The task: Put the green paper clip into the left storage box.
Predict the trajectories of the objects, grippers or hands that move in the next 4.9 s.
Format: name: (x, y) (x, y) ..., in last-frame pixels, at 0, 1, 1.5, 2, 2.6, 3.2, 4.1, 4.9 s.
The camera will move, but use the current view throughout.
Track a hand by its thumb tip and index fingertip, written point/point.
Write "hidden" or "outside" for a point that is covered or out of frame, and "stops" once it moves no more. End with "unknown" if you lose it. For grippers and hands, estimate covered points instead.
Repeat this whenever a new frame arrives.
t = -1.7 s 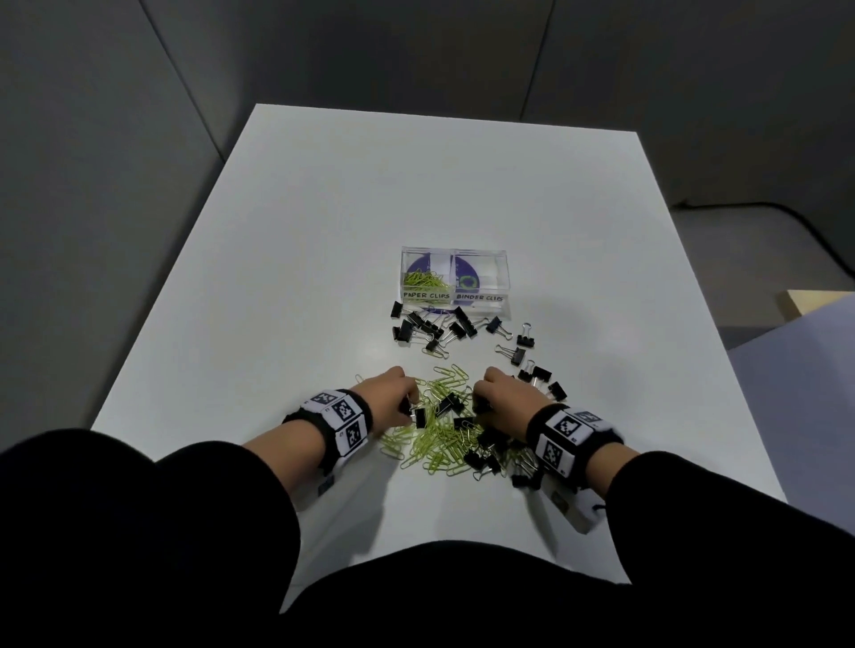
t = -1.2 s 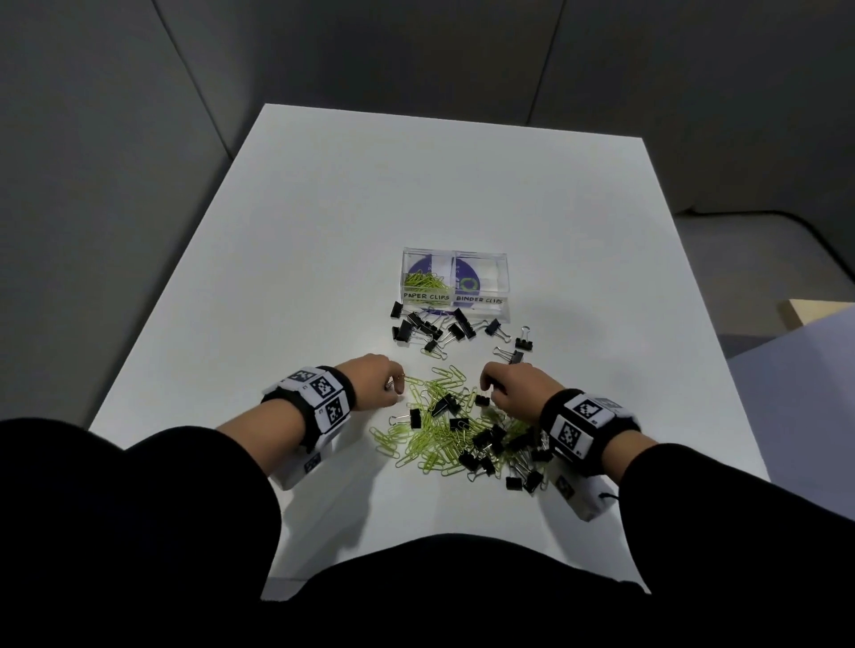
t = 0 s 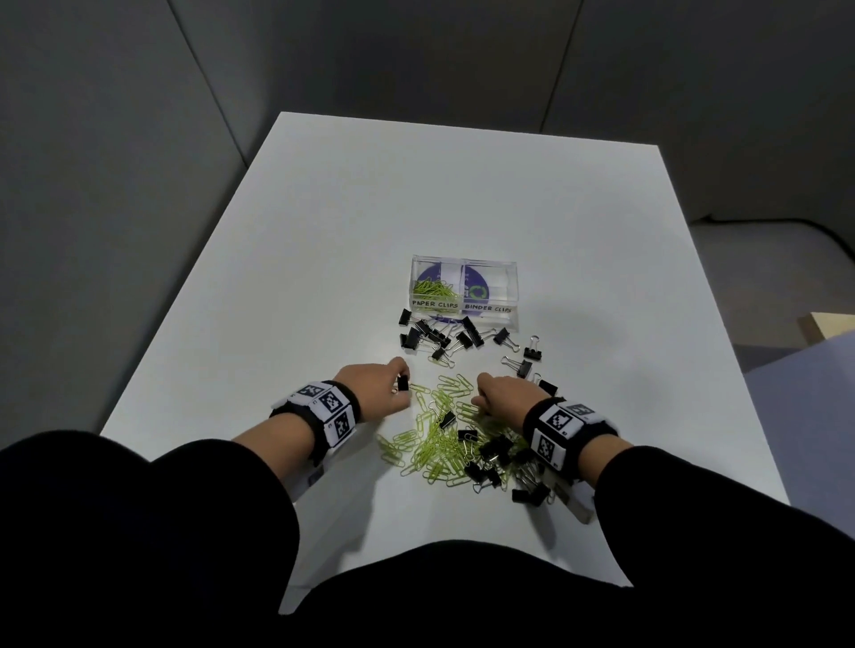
black binder clip: (402, 383) (416, 396) hidden hidden hidden hidden hidden hidden
black binder clip: (468, 436) (481, 397) (506, 323) (490, 333) hidden hidden hidden hidden
pile of green paper clips: (438, 441) (438, 441) (438, 441) (438, 441) (438, 441) (454, 447) (462, 464) (462, 464)
left hand: (415, 391)/(402, 375) (430, 402)/(419, 399) (416, 326)/(425, 328) (433, 325)/(445, 312) (420, 398)/(454, 369) (458, 438)/(470, 398) (478, 423)/(483, 415) (471, 438)/(493, 426)
right hand: (474, 396)/(486, 395) (474, 405)/(484, 400) (505, 327)/(507, 329) (500, 333)/(487, 319) (516, 412)/(510, 408) (563, 432)/(560, 415) (536, 447)/(542, 440) (511, 462)/(522, 439)

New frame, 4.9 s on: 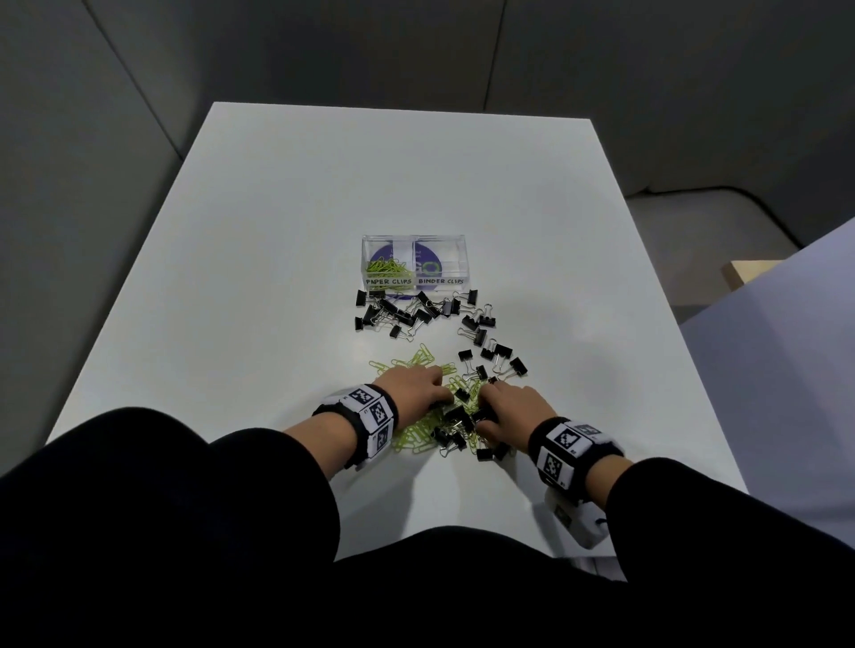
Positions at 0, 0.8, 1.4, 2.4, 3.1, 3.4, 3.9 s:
left hand: (434, 405)/(454, 392) (445, 412)/(450, 399) (431, 385)/(452, 379) (454, 441)/(433, 433) (394, 316)/(385, 322) (409, 297)/(407, 299) (441, 345)/(442, 339)
right hand: (473, 423)/(482, 400) (483, 435)/(502, 428) (503, 416)/(503, 410) (483, 445)/(505, 447) (471, 326)/(476, 334) (444, 304)/(443, 306) (458, 319)/(454, 315)

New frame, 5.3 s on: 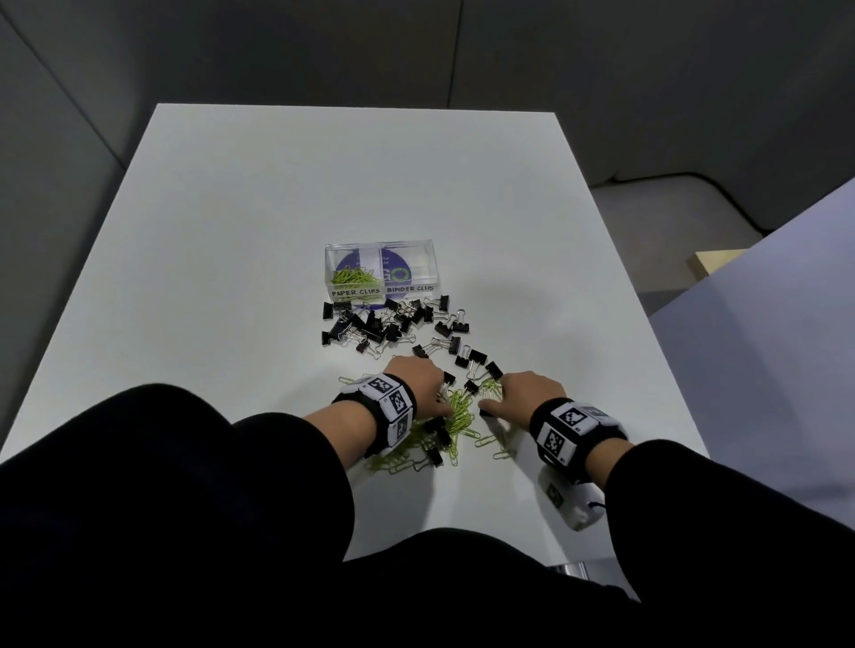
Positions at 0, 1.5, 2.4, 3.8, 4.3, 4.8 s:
left hand: (454, 405)/(422, 389) (418, 430)/(427, 406) (351, 374)/(339, 382) (374, 301)/(385, 282) (447, 385)/(466, 377) (381, 384)/(393, 365)
right hand: (481, 398)/(510, 402) (442, 441)/(440, 422) (430, 474)/(432, 447) (437, 313)/(429, 307) (504, 385)/(501, 379) (502, 415)/(506, 388)

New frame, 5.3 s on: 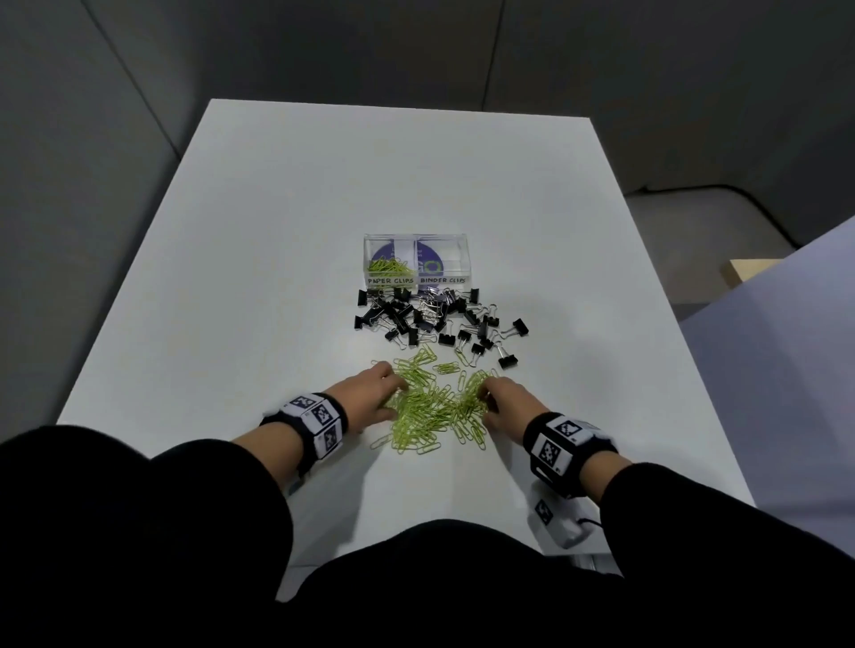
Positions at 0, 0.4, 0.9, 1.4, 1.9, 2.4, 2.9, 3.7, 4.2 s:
bunch of green paper clips: hidden hidden hidden hidden hidden hidden (411, 390) (401, 388) (385, 282)
bunch of green paper clips: hidden hidden hidden hidden hidden hidden (448, 388) (465, 387) (445, 271)
left hand: (402, 412)/(409, 382) (368, 412)/(371, 392) (418, 399)/(428, 358) (417, 428)/(421, 367) (420, 412)/(414, 362) (403, 399)/(404, 375) (410, 398)/(408, 380) (396, 376)/(402, 370) (373, 283)/(383, 275)
right hand: (484, 410)/(480, 393) (496, 395)/(484, 375) (461, 397)/(449, 361) (451, 426)/(455, 369) (446, 428)/(449, 362) (447, 405)/(447, 376) (451, 390)/(448, 378) (462, 374)/(457, 371) (446, 260)/(438, 258)

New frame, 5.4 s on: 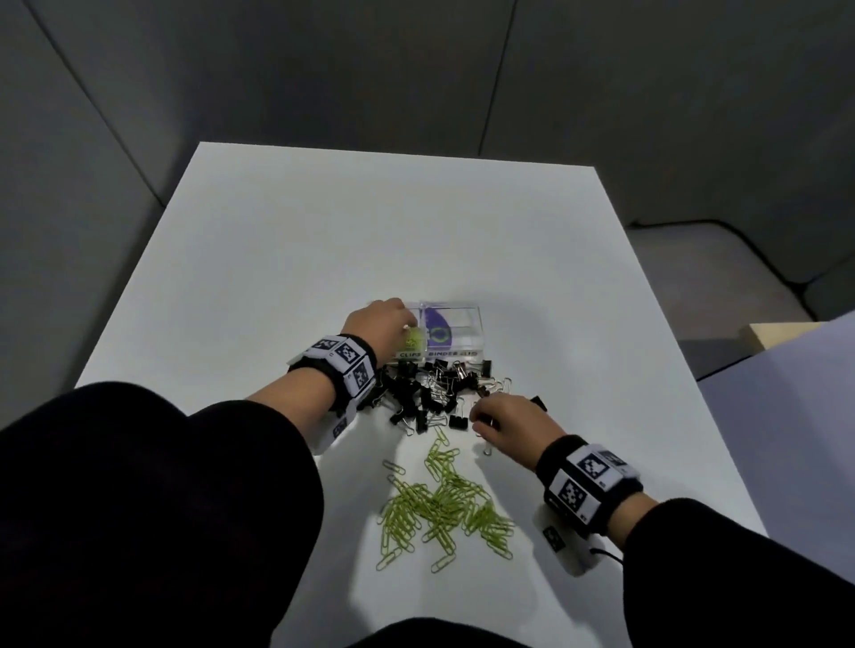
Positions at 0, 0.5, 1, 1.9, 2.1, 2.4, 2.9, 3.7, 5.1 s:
bunch of green paper clips: hidden hidden hidden hidden hidden hidden (420, 488) (408, 487) (410, 338)
left hand: (408, 324)/(415, 321) (426, 482)/(425, 451) (404, 564)/(415, 480) (447, 543)/(435, 451) (437, 517)/(435, 462) (424, 546)/(428, 472) (414, 491)/(416, 479) (411, 474)/(417, 468) (411, 326)/(414, 322)
right hand: (472, 419)/(470, 417) (438, 491)/(431, 441) (480, 550)/(464, 449) (463, 554)/(442, 451) (460, 529)/(446, 465) (455, 535)/(450, 469) (469, 491)/(461, 475) (499, 481)/(482, 471) (427, 409)/(424, 411)

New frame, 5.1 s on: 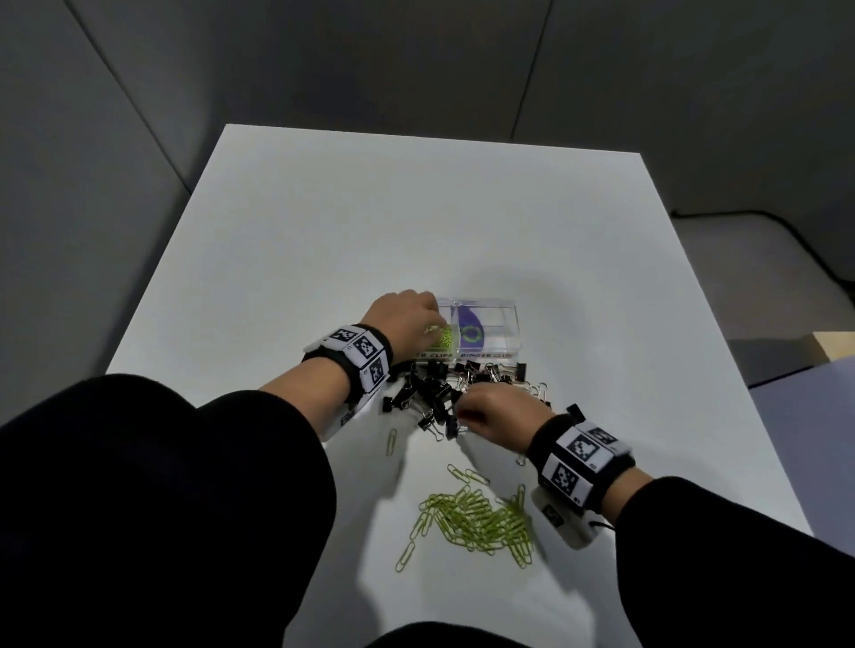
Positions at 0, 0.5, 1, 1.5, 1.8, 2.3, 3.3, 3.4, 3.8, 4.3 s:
pile of green paper clips: (474, 521) (462, 521) (457, 520) (470, 533) (476, 528) (468, 531) (477, 526) (476, 522) (471, 518) (475, 512)
left hand: (444, 326)/(446, 320) (368, 390)/(368, 386) (423, 483)/(411, 423) (439, 558)/(455, 491) (420, 516)/(422, 457) (414, 546)/(418, 488) (462, 542)/(462, 498) (462, 533)/(461, 499) (456, 514)/(460, 494) (462, 508)/(461, 495)
right hand: (459, 414)/(454, 415) (463, 498)/(460, 471) (477, 576)/(462, 491) (502, 564)/(479, 501) (511, 581)/(512, 500) (515, 560)/(515, 522) (476, 554)/(483, 499) (480, 546)/(485, 502) (482, 529)/(484, 500) (493, 505)/(486, 501)

